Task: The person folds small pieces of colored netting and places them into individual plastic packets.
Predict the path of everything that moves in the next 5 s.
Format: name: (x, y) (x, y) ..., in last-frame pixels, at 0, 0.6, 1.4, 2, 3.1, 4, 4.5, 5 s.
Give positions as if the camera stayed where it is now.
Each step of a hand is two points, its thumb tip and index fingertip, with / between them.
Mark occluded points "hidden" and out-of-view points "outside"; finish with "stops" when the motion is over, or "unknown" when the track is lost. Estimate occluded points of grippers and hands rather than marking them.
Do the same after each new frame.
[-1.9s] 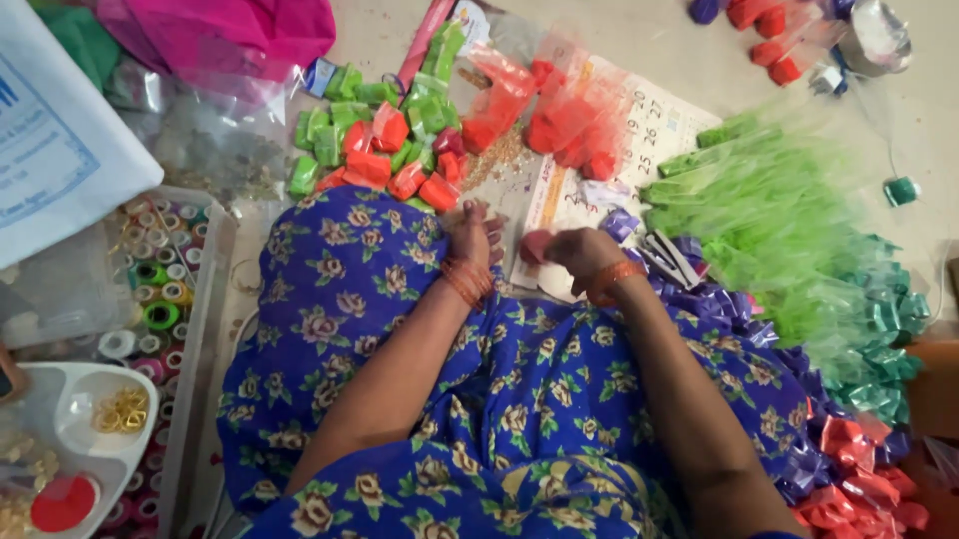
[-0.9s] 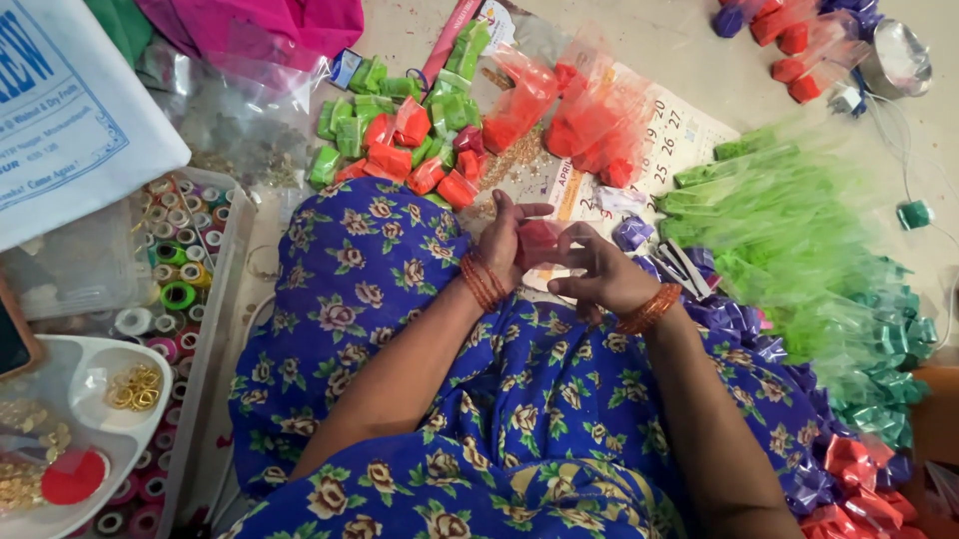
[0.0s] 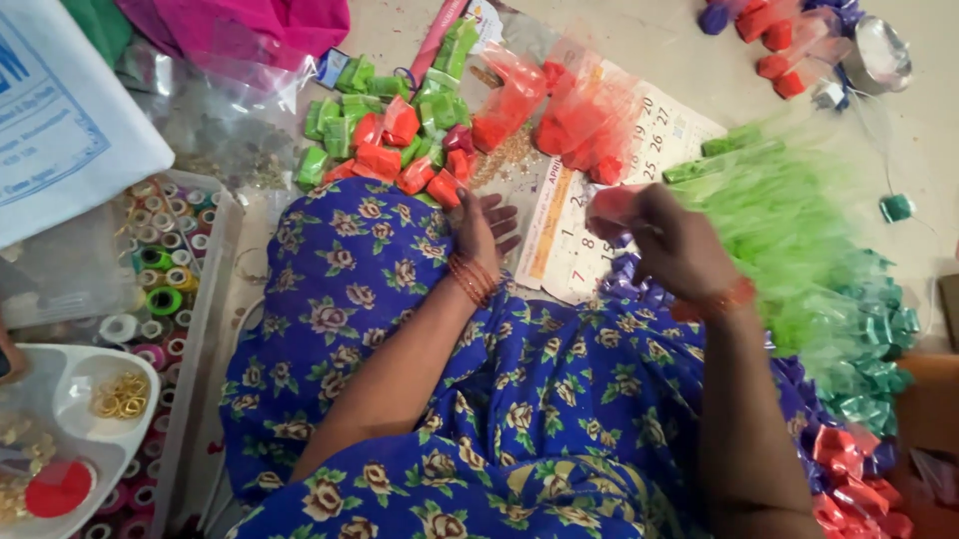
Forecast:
dark red plastic packet: (611, 207) (555, 227) (574, 226) (577, 230) (552, 246) (588, 270) (590, 284) (577, 266)
left hand: (463, 189)/(502, 199) (528, 201)/(567, 221) (498, 198)/(505, 197) (501, 208)/(507, 208) (550, 215)/(564, 213) (585, 245)/(603, 235) (591, 258)/(604, 256) (575, 230)/(587, 232)
right hand: (619, 229)/(618, 220) (602, 226)/(590, 232) (614, 241)/(607, 230) (592, 241)/(599, 230) (605, 228)/(612, 205) (622, 237)/(630, 230) (617, 233)/(626, 228) (672, 198)/(676, 190)

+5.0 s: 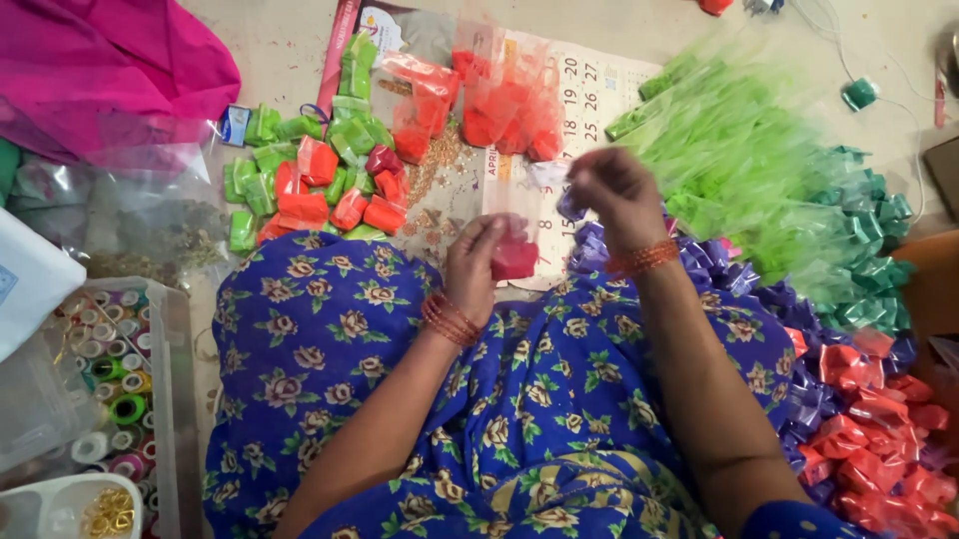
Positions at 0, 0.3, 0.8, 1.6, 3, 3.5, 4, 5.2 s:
dark red plastic packet: (514, 258) (513, 249) (514, 253) (496, 243) (514, 236) (532, 245) (503, 240) (499, 234)
left hand: (501, 223)/(515, 221) (483, 215)/(508, 210) (505, 223)/(517, 215) (476, 213)/(486, 207) (534, 244)/(522, 222) (530, 244)/(520, 238) (498, 220)/(494, 222) (487, 219)/(490, 216)
right hand: (586, 166)/(589, 156) (537, 225)/(536, 214) (523, 226)/(531, 214) (518, 237)/(519, 234) (563, 197)/(545, 204) (567, 197)/(544, 200) (558, 202)/(551, 197) (515, 222)/(520, 220)

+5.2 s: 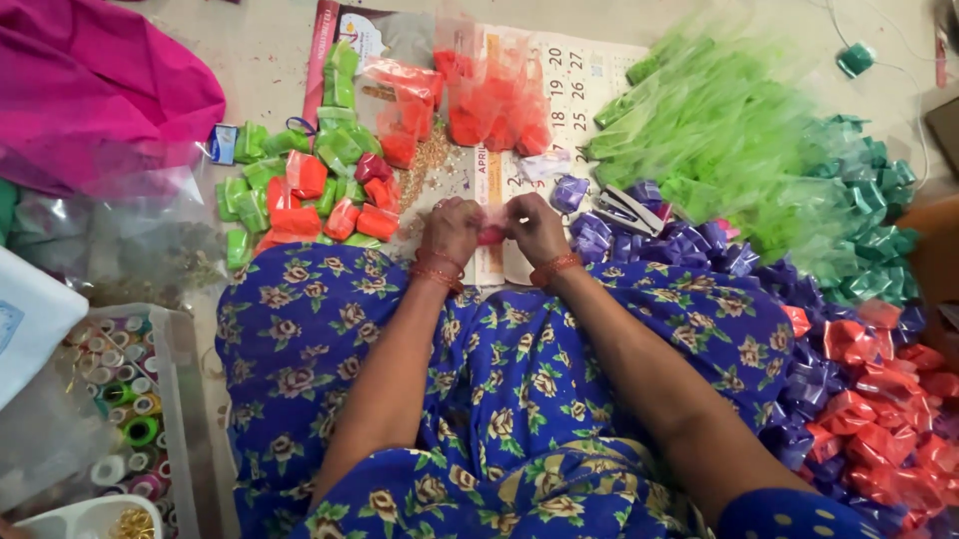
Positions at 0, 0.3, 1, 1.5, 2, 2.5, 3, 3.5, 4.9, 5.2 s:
right hand: (505, 219)/(510, 216) (509, 223)/(513, 217) (509, 232)/(508, 227) (504, 235)/(511, 230) (503, 229)/(509, 224) (496, 207)/(493, 198) stops

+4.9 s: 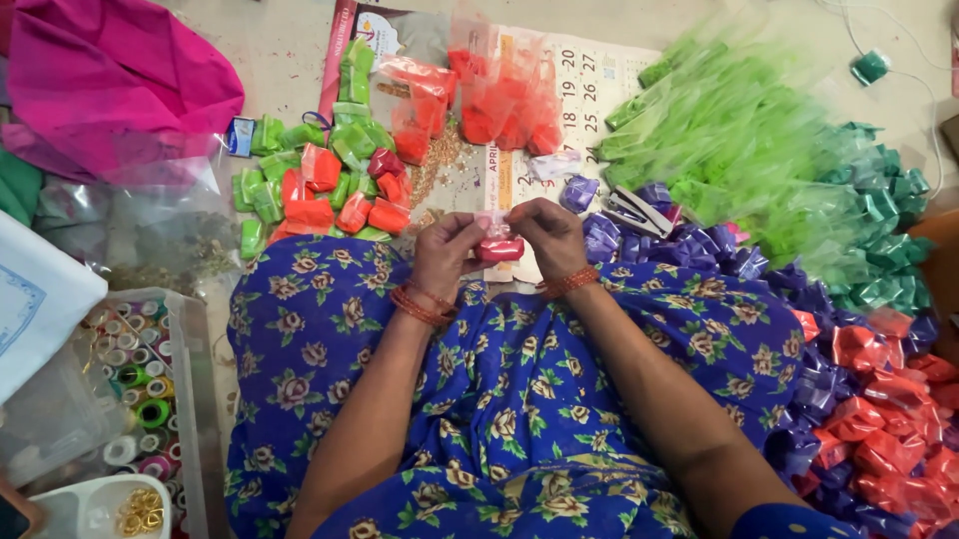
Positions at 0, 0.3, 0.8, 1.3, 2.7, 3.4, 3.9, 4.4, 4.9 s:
dark red plastic packet: (499, 249) (495, 250) (498, 240) (495, 244) (497, 250) (495, 244) (329, 186) stops
orange plastic packet: (414, 144) (414, 144) (414, 144) (414, 144) (414, 144) (414, 144) (415, 144) (455, 212) (514, 202)
small stapler: (640, 213) (640, 213) (640, 213) (640, 213) (527, 248) (547, 242) (655, 222) stops
left hand: (480, 224)/(486, 223) (481, 224)/(484, 222) (471, 222)/(480, 218) (486, 229)/(488, 219) (498, 252)/(496, 240) (482, 243)/(480, 232) (465, 226)/(452, 212) (421, 199)/(445, 183) (410, 218)/(430, 210)
right hand: (517, 219)/(514, 218) (520, 220)/(512, 212) (515, 227)/(517, 221) (511, 228)/(507, 213) (512, 260)/(512, 216) (535, 252)/(538, 218) (434, 156)/(427, 132) (512, 217)/(507, 202) (542, 210)/(529, 209)

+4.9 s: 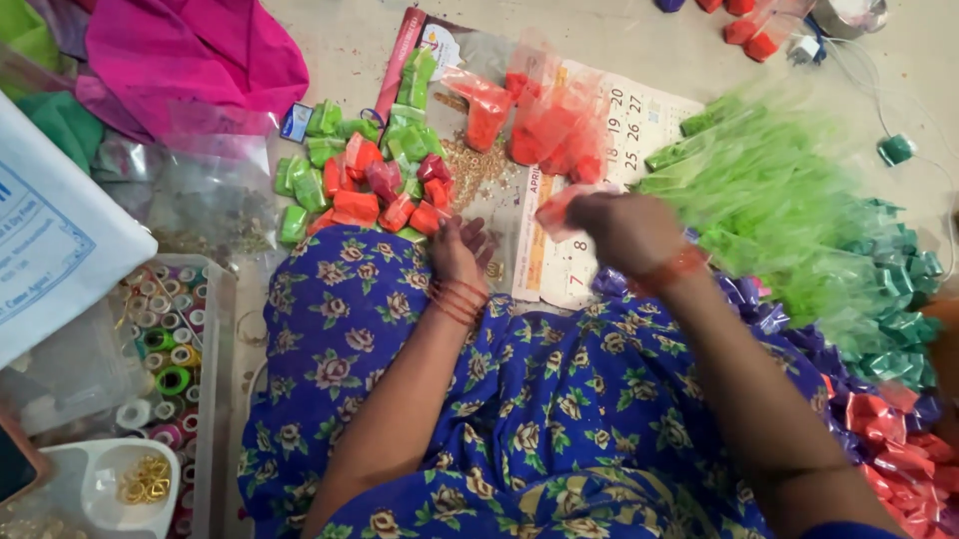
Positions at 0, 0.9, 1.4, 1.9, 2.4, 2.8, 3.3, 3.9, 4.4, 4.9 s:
orange plastic packet: (557, 216) (531, 237) (534, 253) (542, 241) (530, 236) (556, 236) (557, 238) (521, 251) (533, 226) (519, 262)
left hand: (444, 220)/(462, 216) (520, 226)/(532, 214) (528, 228)/(545, 221) (522, 225)/(540, 213) (499, 218)/(522, 205) (474, 222)/(487, 220) (473, 223)/(486, 224) (492, 216)/(532, 227) (465, 216)/(494, 221) (458, 218)/(485, 230)
right hand: (582, 226)/(570, 224) (573, 212)/(580, 203) (575, 251)/(564, 237) (591, 237)/(583, 230) (570, 232)/(571, 223) (572, 231)/(569, 215) (581, 237)/(570, 229) (580, 271)/(556, 252) (598, 222)/(576, 227) (545, 281)/(532, 267)

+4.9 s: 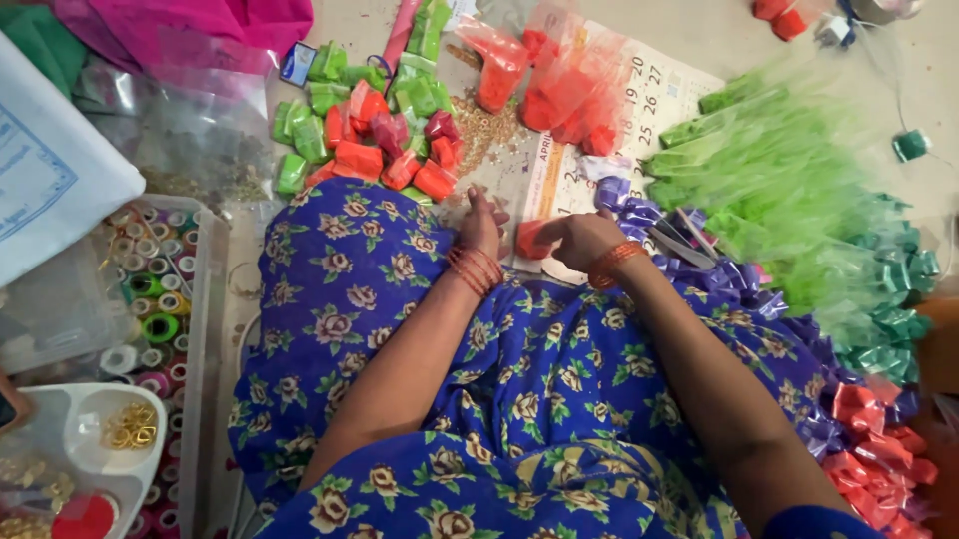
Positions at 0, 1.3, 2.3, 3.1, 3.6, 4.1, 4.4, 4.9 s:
orange plastic packet: (533, 240) (575, 220) (537, 227) (557, 258) (575, 267) (576, 266) (584, 265) (573, 262)
left hand: (473, 189)/(498, 204) (481, 193)/(509, 205) (545, 210)/(551, 189) (567, 230)/(565, 224) (554, 241)/(567, 230) (580, 244)/(570, 230) (580, 255)/(570, 253) (568, 222)/(581, 217)
right hand: (557, 261)/(544, 246) (592, 217)/(586, 212) (590, 211)/(585, 197) (588, 217)/(596, 208) (605, 208)/(607, 205) (606, 202)/(619, 191) (610, 202)/(623, 194) (649, 171)/(650, 163)

